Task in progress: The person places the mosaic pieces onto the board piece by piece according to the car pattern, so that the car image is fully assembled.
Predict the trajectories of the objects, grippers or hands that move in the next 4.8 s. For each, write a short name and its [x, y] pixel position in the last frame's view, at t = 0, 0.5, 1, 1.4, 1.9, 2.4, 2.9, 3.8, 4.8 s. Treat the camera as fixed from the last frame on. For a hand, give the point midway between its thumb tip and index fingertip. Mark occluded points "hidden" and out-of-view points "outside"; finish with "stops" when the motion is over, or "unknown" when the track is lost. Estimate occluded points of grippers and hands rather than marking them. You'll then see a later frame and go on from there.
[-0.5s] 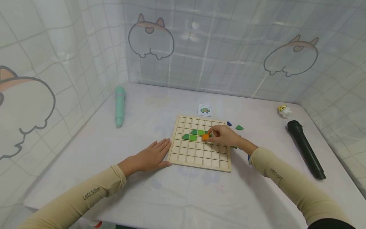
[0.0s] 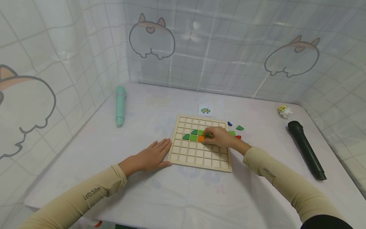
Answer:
red quarter-circle tile: [238, 137] [238, 137] [238, 137] [238, 137] [238, 137] [238, 137] [238, 137] [238, 136] [224, 135]
right hand: [198, 141] [198, 141] [201, 139] [215, 134] [232, 135] [235, 139] [236, 141] [234, 138] [219, 136]

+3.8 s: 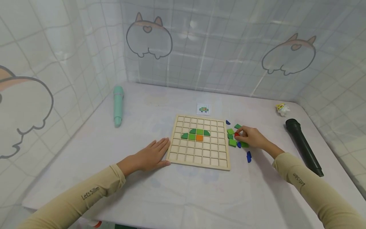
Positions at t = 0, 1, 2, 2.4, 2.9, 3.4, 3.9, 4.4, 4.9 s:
red quarter-circle tile: [236, 134] [222, 134] [205, 137] stops
right hand: [232, 136] [218, 135] [201, 140] [199, 138] [201, 138] [224, 128] [236, 131] [235, 129] [237, 127]

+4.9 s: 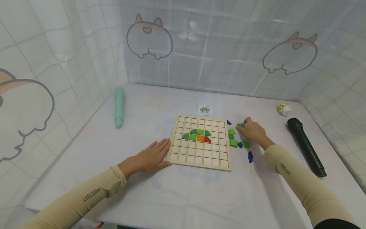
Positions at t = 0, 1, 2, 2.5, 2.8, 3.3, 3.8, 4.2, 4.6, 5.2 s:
dark green quarter-circle tile: [241, 125] [241, 126] [216, 139] stops
right hand: [238, 127] [237, 127] [210, 141] [209, 142] [209, 138] [191, 135] [194, 131] [223, 130] [231, 134] [231, 139]

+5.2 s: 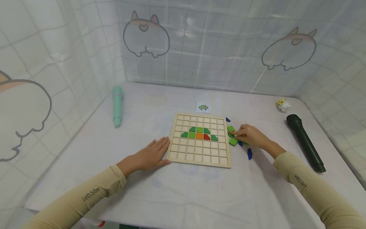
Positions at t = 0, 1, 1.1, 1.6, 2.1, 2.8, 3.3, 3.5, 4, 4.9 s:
dark green quarter-circle tile: [231, 134] [230, 132] [226, 132] [194, 137] [185, 140] stops
light green square tile: [244, 141] [244, 141] [244, 141] [244, 141] [244, 141] [244, 141] [244, 141] [245, 141] [245, 140] [237, 134]
right hand: [230, 137] [228, 135] [223, 135] [191, 140] [181, 144] [179, 143] [187, 138] [205, 134] [242, 140] [235, 136]

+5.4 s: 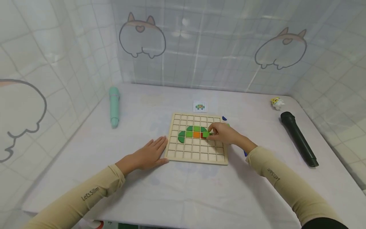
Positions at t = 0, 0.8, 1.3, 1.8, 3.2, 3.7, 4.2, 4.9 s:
light green square tile: [206, 134] [189, 140] stops
right hand: [203, 136] [186, 142] [186, 142] [188, 142] [225, 129] stops

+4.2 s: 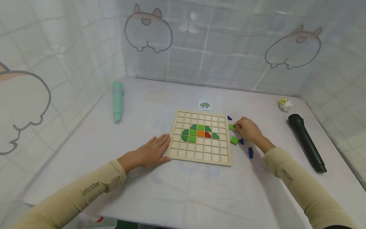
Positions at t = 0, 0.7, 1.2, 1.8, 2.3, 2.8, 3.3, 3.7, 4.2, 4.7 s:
light green square tile: [232, 127] [232, 125] [210, 131] [200, 139] stops
right hand: [230, 129] [230, 127] [207, 135] [196, 142] [196, 142] [204, 138] [228, 138] [233, 143] [234, 143] [228, 140]

